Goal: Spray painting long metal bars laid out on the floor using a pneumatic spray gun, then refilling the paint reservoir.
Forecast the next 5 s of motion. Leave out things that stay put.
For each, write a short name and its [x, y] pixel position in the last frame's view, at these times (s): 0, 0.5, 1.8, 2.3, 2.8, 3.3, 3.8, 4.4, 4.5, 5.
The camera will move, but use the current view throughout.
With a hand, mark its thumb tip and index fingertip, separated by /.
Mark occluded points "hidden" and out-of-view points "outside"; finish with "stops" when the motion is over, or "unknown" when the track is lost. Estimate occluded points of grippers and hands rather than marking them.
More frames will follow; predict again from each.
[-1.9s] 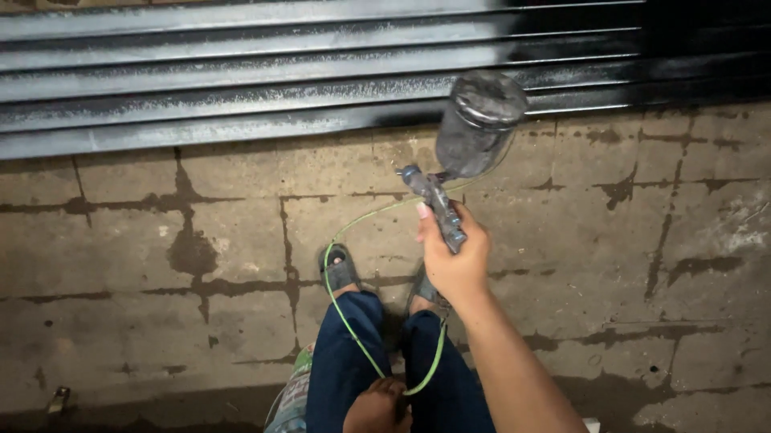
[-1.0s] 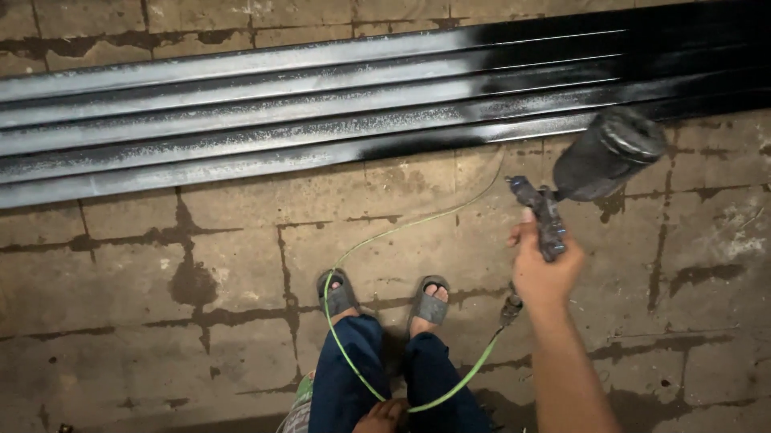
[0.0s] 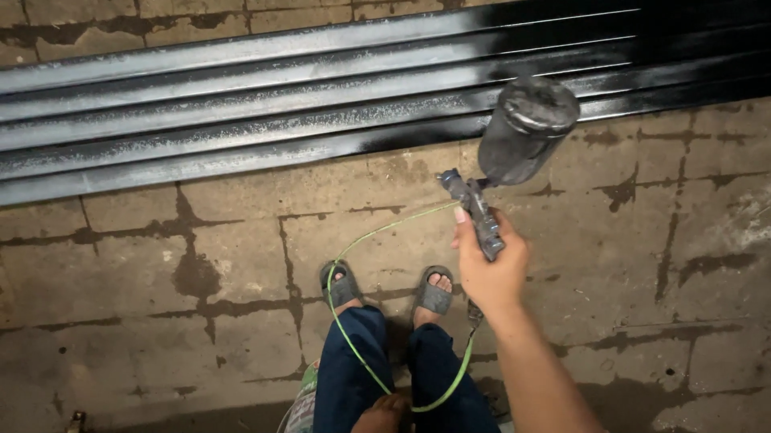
gray spray gun with paint cup: [498, 172] [454, 176] [552, 175] [592, 177] [520, 171] [450, 177] [463, 175] [573, 167] [584, 169] [572, 162]
round gray paint cup lid: [540, 105] [484, 109] [611, 115] [666, 118] [570, 105] [478, 109] [498, 109] [640, 101] [658, 104] [642, 96]
left hand: [412, 426]/[411, 404] [412, 429]/[413, 409] [413, 427]/[417, 396] [419, 426]/[419, 395] outside/[414, 406] [412, 432]/[410, 417] [412, 431]/[412, 413] [417, 430]/[418, 388] stops
right hand: [461, 216]/[462, 226] [422, 226]/[427, 240] [511, 201]/[503, 220] [542, 200]/[534, 211] [483, 208]/[483, 219] [425, 221]/[428, 233] [436, 214]/[433, 230] [533, 186]/[519, 211] [545, 185]/[531, 208] [530, 183]/[520, 201]

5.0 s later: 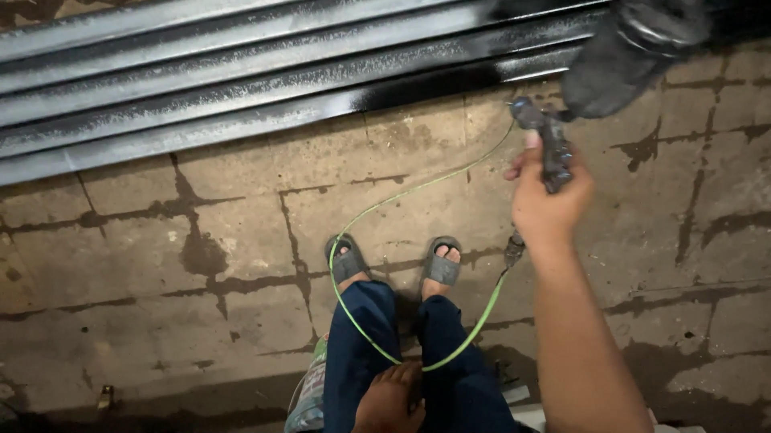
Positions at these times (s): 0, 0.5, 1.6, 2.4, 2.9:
gray spray gun with paint cup: [581, 108] [476, 105] [234, 43] [215, 26] [201, 23]
round gray paint cup lid: [665, 20] [516, 13] outside outside outside
thin green air hose: [367, 338] [367, 338] [297, 283] [300, 274] [295, 261]
left hand: [424, 400]/[423, 364] [422, 403]/[420, 366] [351, 350]/[343, 328] [280, 218]/[268, 190] [292, 164]/[275, 134]
right hand: [533, 136]/[523, 157] [445, 149]/[443, 159] [244, 100]/[256, 84] [229, 84]/[249, 61] [232, 90]/[246, 79]

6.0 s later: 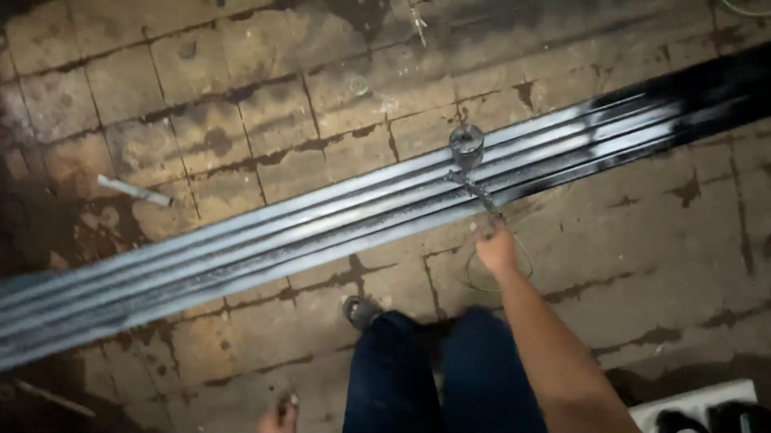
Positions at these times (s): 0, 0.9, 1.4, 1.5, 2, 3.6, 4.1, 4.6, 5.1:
thin green air hose: [525, 257] [523, 239] outside stops
left hand: [294, 399]/[294, 408] [48, 198]/[40, 180] [145, 105]/[146, 103] [159, 91]/[167, 77] outside outside outside outside outside
right hand: [472, 224]/[489, 218] [466, 206]/[490, 212] [485, 215]/[502, 226] [489, 215]/[506, 228] [579, 174]/[558, 191] outside outside outside outside

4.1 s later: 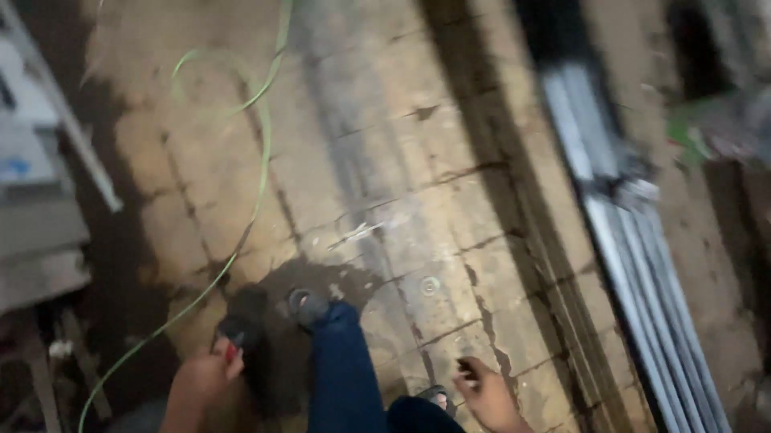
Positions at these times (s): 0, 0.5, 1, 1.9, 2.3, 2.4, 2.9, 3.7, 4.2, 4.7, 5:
black bottle with red cap: [237, 337] outside outside outside outside outside outside outside outside outside outside
left hand: [239, 355]/[224, 351] [643, 387]/[632, 365] outside [679, 431]/[639, 421] outside outside/[767, 415] outside/[736, 264] outside outside outside outside
right hand: [455, 370]/[458, 359] [638, 409]/[703, 346] outside outside outside outside outside outside outside outside outside

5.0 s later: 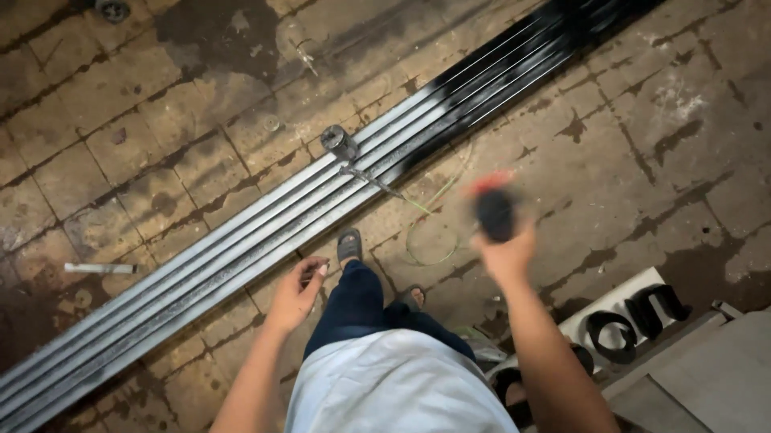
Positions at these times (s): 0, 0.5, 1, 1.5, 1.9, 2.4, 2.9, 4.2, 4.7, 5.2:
black bottle with red cap: [495, 209] [440, 230] [397, 232] [420, 216] [419, 225] [384, 231] stops
left hand: [324, 265]/[322, 260] [317, 264]/[313, 263] [327, 265]/[332, 262] [307, 258]/[312, 256] [329, 245]/[334, 245] [328, 224]/[333, 225] [314, 235]/[319, 236] [330, 147]/[335, 120] [332, 149]/[333, 120] [333, 157]/[333, 124]
right hand: [482, 229]/[513, 214] [423, 245]/[453, 220] [388, 240]/[399, 234] [414, 224]/[439, 224] [414, 225]/[429, 227] [378, 235]/[392, 229] [382, 241]/[391, 229] [331, 152]/[341, 124] [331, 154]/[343, 127] [331, 160]/[344, 134]

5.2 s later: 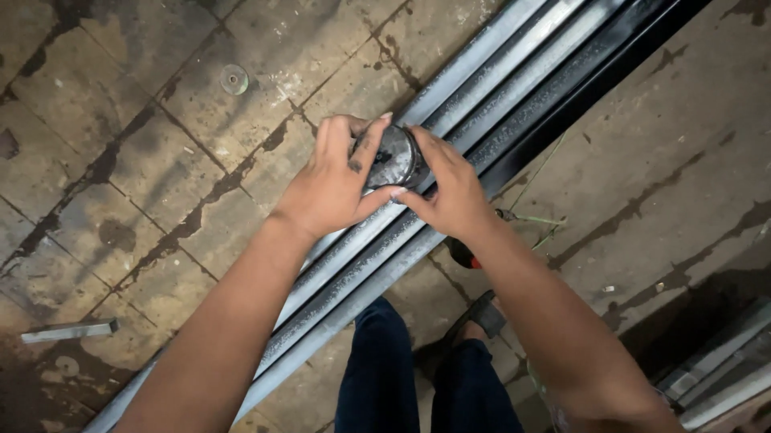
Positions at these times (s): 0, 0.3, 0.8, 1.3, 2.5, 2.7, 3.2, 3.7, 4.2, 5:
gray spray gun with paint cup: [411, 176] [419, 176] [450, 174] [497, 191] [615, 219] [657, 220] [614, 185] [607, 174] [532, 177] [488, 169]
round gray paint cup lid: [388, 154] [398, 151] [425, 142] [479, 147] [374, 225] stops
thin green air hose: [545, 220] [545, 220] [545, 222] [568, 240] [628, 149] [603, 187] [556, 257] [598, 234] [588, 251] [563, 227]
left hand: [397, 192]/[385, 117] [413, 185]/[389, 113] [457, 170]/[406, 107] [524, 171]/[450, 109] [405, 241]/[377, 205] [448, 260]/[436, 230] [535, 220]/[533, 184] [582, 229]/[569, 179] [515, 213]/[506, 184] [488, 201]/[481, 178]
right hand: [389, 193]/[410, 130] [397, 185]/[420, 131] [424, 174]/[450, 120] [484, 171]/[517, 130] [591, 238]/[701, 214] [632, 237]/[736, 215] [599, 202]/[668, 178] [603, 195]/[654, 193] [530, 198]/[588, 190] [461, 280]/[472, 252]

